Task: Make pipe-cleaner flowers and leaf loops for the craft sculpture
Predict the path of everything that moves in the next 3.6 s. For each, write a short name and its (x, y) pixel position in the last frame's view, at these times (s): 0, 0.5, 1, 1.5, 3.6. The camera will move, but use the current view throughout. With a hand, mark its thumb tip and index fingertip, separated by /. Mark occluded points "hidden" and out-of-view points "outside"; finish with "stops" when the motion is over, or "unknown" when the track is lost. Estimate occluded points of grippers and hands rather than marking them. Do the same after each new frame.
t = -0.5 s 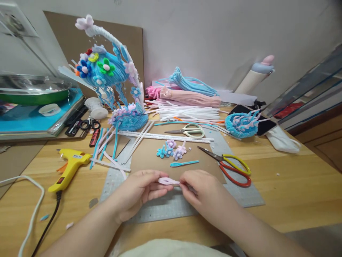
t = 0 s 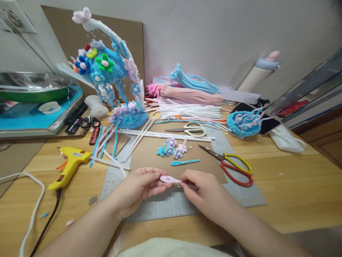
pale lilac pipe-cleaner loop: (172, 180) (173, 181) (170, 176) (182, 186) (211, 189)
red and yellow handled scissors: (228, 162) (228, 162) (228, 162) (228, 162) (239, 217)
left hand: (163, 173)/(168, 174) (168, 177)/(167, 176) (161, 172)/(157, 172) (184, 185)/(185, 190) (220, 190)/(211, 198)
right hand: (187, 184)/(185, 189) (187, 185)/(186, 191) (186, 182)/(185, 186) (186, 184)/(184, 189) (257, 231)/(239, 240)

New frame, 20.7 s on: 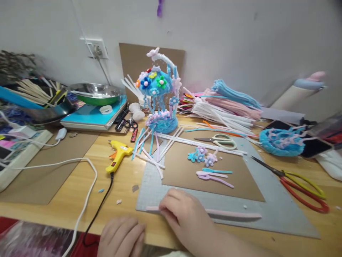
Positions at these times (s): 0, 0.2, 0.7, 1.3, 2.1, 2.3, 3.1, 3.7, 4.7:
long dusty pink pipe cleaner: (208, 211) (202, 213) (197, 214) (196, 213) (198, 213) (204, 216) (206, 215) (190, 187) (212, 183)
left hand: (137, 230)/(142, 228) (140, 229)/(145, 226) (132, 225)/(138, 218) (131, 225)/(139, 217) (138, 220)/(144, 204) (138, 220)/(144, 204) (138, 221)/(143, 205) (138, 222)/(143, 206) (155, 204)/(153, 192)
right hand: (165, 207)/(163, 214) (159, 206)/(154, 211) (157, 209)/(147, 211) (158, 209)/(146, 211) (159, 208)/(151, 210) (164, 208)/(154, 214) (164, 210)/(157, 217) (157, 218)/(158, 218) (217, 203)/(220, 202)

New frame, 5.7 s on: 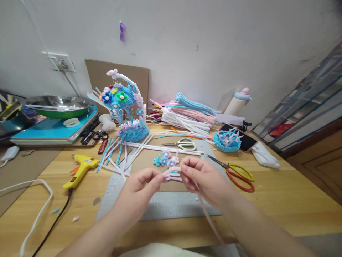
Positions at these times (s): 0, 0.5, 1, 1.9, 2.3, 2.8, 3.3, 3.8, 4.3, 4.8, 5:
long dusty pink pipe cleaner: (202, 202) (198, 208) (186, 200) (182, 197) (186, 194) (189, 199) (191, 204) (196, 215) (208, 244) (208, 185) (176, 209)
left hand: (164, 176)/(164, 186) (166, 181)/(170, 176) (161, 172)/(163, 170) (161, 171)/(158, 173) (168, 176)/(166, 175) (168, 179)/(169, 181) (163, 184)/(173, 182) (165, 190)/(171, 192) (167, 201)/(170, 208) (173, 231)/(173, 232) (177, 210)/(178, 213)
right hand: (180, 165)/(184, 172) (168, 179)/(170, 184) (165, 174)/(166, 179) (163, 179)/(165, 189) (166, 175)/(166, 182) (167, 178)/(170, 183) (170, 183)/(172, 185) (174, 192)/(174, 194) (175, 205)/(180, 204) (179, 239)/(185, 249) (182, 212)/(188, 218)

